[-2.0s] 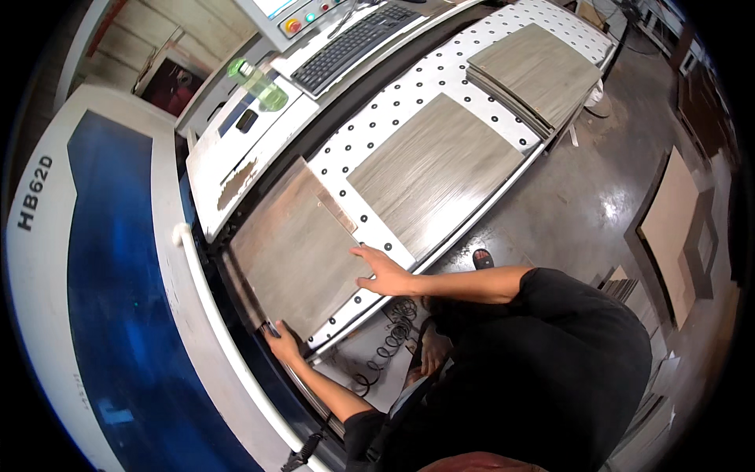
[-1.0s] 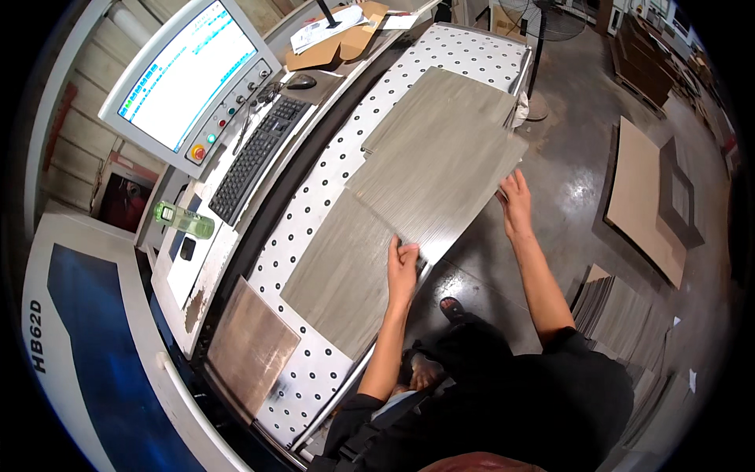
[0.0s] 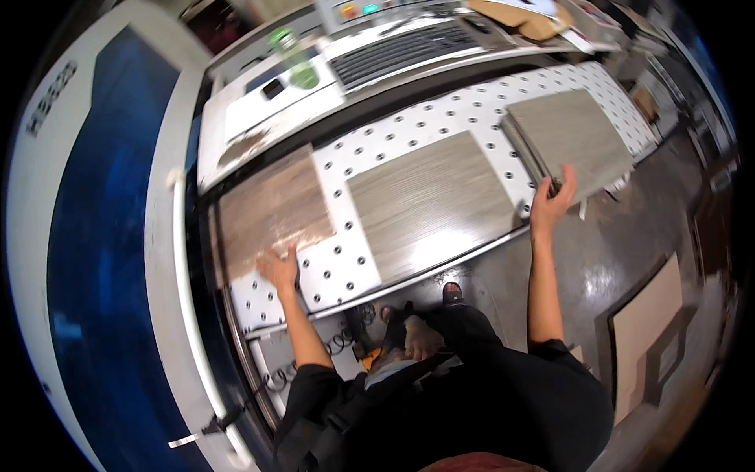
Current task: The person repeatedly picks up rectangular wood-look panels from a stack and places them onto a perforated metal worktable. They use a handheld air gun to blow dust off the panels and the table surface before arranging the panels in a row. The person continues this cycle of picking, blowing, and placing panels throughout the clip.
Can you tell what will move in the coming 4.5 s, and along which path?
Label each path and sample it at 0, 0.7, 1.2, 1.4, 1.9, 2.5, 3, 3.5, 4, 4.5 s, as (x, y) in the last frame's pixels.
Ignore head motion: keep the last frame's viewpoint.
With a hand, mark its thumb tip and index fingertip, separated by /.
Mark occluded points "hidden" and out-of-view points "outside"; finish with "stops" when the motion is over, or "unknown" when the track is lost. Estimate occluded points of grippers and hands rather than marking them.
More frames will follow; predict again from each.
grey wood-look panel: (432, 203) (428, 205) (432, 203) (428, 204) (299, 231) (245, 234) (235, 227) (227, 233) stops
left hand: (294, 246)/(264, 249) (264, 259)/(240, 260) (366, 249)/(347, 232) (386, 246)/(365, 229) (264, 263)/(240, 263) (275, 266)/(249, 282) (263, 249)/(236, 268) (244, 260)/(220, 275) (242, 261)/(222, 275) (240, 267)/(222, 279)
right hand: (543, 180)/(566, 166) (483, 201)/(495, 184) (498, 194)/(508, 178) (493, 194)/(500, 178) (381, 229)/(380, 201) (379, 233)/(372, 216) (380, 233)/(374, 219) (379, 235)/(373, 220) (301, 255)/(289, 226) (297, 259)/(285, 236)

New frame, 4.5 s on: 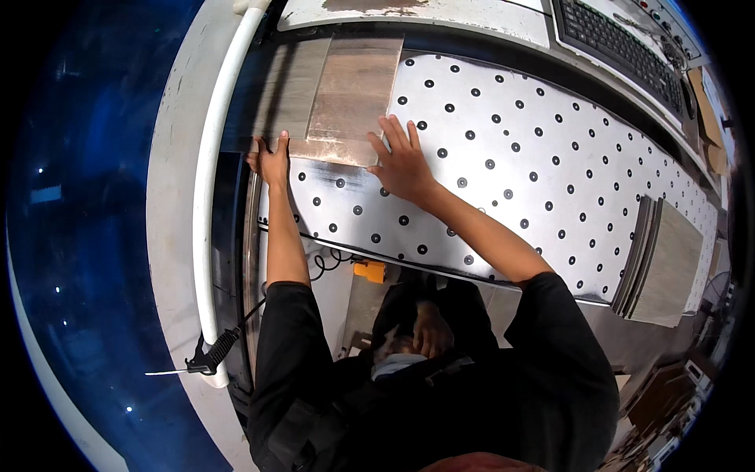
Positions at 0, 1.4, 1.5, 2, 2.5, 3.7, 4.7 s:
grey wood-look panel: (281, 90) (287, 88) (289, 88) (303, 81) (301, 77) hidden hidden
thick stack of grey wood-look panels: (663, 263) (663, 263) (663, 263) (663, 263) (663, 263) (661, 264) (642, 277)
left hand: (285, 134)/(255, 137) (290, 134)/(257, 137) (291, 131)/(258, 135) (299, 122)/(270, 124) (297, 137)/(272, 132) (643, 229)/(629, 201) (638, 220)/(628, 199)
right hand: (370, 170)/(370, 137) (312, 171)/(311, 135) (312, 169)/(311, 134) (368, 210)/(368, 182) (440, 277)/(437, 256) (675, 301)/(681, 295) (659, 320)/(642, 318)

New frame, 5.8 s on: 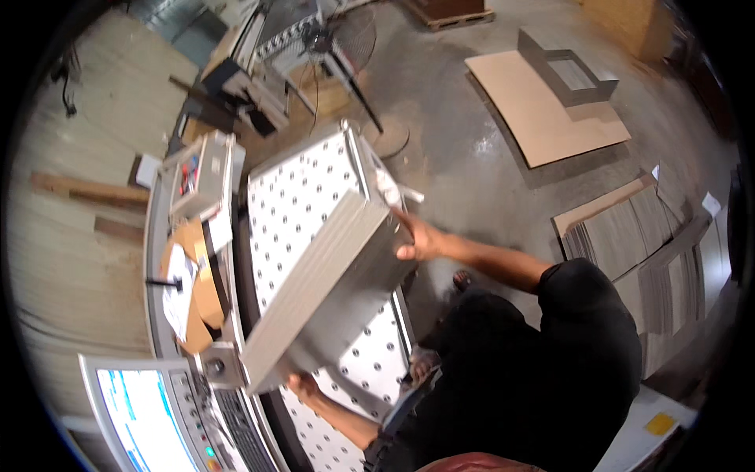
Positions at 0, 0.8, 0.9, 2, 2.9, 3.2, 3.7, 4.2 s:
thick stack of grey wood-look panels: (330, 295) (332, 293) (333, 293) (336, 290) (409, 234) (465, 183) (541, 119) (583, 86)
left hand: (294, 374)/(278, 351) (305, 376)/(288, 352) (305, 377)/(288, 352) (305, 371)/(294, 344) (330, 291)/(317, 281) (392, 194)/(364, 202) (498, 90)/(485, 99) (557, 50)/(546, 61)
right hand: (401, 257)/(383, 208) (403, 247)/(388, 209) (403, 246)/(388, 210) (408, 245)/(394, 204) (475, 203)/(459, 194) (516, 167)/(503, 173) (588, 131)/(580, 145) (621, 113)/(614, 122)

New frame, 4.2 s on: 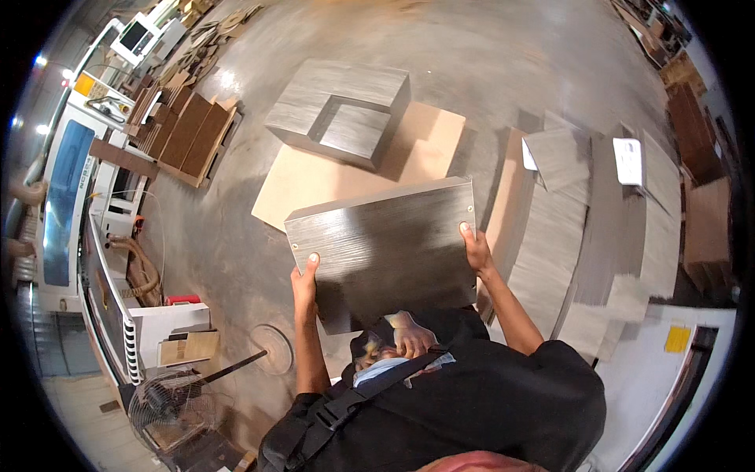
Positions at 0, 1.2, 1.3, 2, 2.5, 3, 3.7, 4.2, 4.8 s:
thick stack of grey wood-look panels: (385, 254) (373, 166) (367, 163) (371, 154) (354, 145) (353, 145) (349, 146) (346, 141) (335, 126)
left hand: (314, 255)/(316, 260) (343, 134)/(337, 150) (340, 134)/(333, 149) (316, 164)/(324, 179) (327, 158)/(334, 170) (327, 154)/(334, 164) (324, 153)/(330, 161) (356, 164)/(359, 176) (380, 205)/(376, 209)
right hand: (460, 228)/(456, 233) (418, 166)/(422, 186) (413, 160)/(416, 179) (409, 141)/(416, 161) (390, 132)/(398, 149) (389, 132)/(392, 147) (383, 137)/(390, 151) (401, 194)/(403, 206) (460, 257)/(455, 268)

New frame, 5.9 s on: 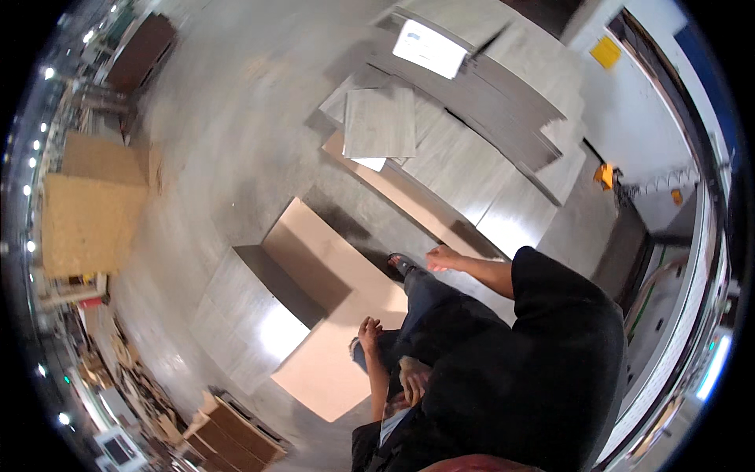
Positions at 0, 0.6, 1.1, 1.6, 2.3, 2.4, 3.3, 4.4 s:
left hand: (370, 317)/(369, 315) (392, 359)/(385, 352) (463, 380)/(466, 381) (527, 289)/(524, 288) (568, 222)/(561, 225) (584, 196)/(578, 196) (603, 184)/(590, 186) (609, 173)/(597, 177)
right hand: (423, 254)/(426, 258) (467, 291)/(465, 295) (548, 311)/(546, 314) (608, 280)/(603, 280) (616, 280)/(612, 283) (623, 268)/(619, 271) (605, 145)/(602, 146) (560, 115)/(557, 111)

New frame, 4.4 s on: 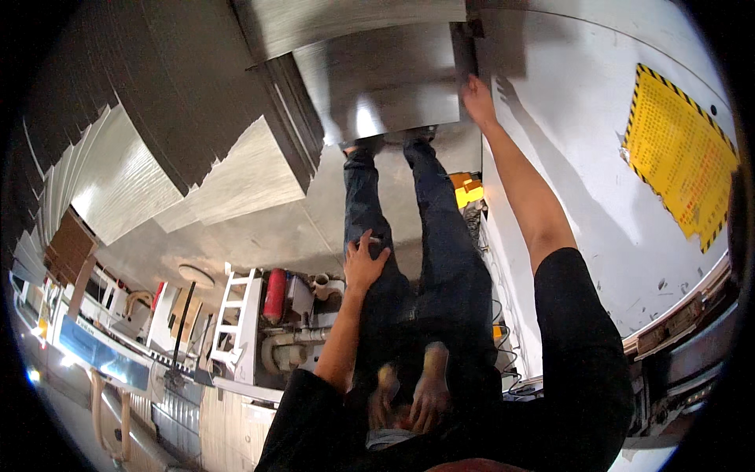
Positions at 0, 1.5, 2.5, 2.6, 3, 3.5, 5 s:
thin stack of grey wood-look panels: (354, 19) outside (386, 56) (402, 90) (395, 225) (381, 319) (374, 404)
left hand: (388, 252)/(369, 229) (381, 217)/(365, 204) (301, 68)/(311, 82) (322, 82)/(326, 98) (331, 199)/(335, 193) (355, 319)/(359, 281) (391, 409)/(395, 385)
right hand: (458, 85)/(470, 74) (446, 33)/(461, 36) (455, 112)/(461, 103) (462, 155)/(465, 146) (426, 305)/(435, 291) (364, 378)/(374, 355) (325, 399)/(333, 391)

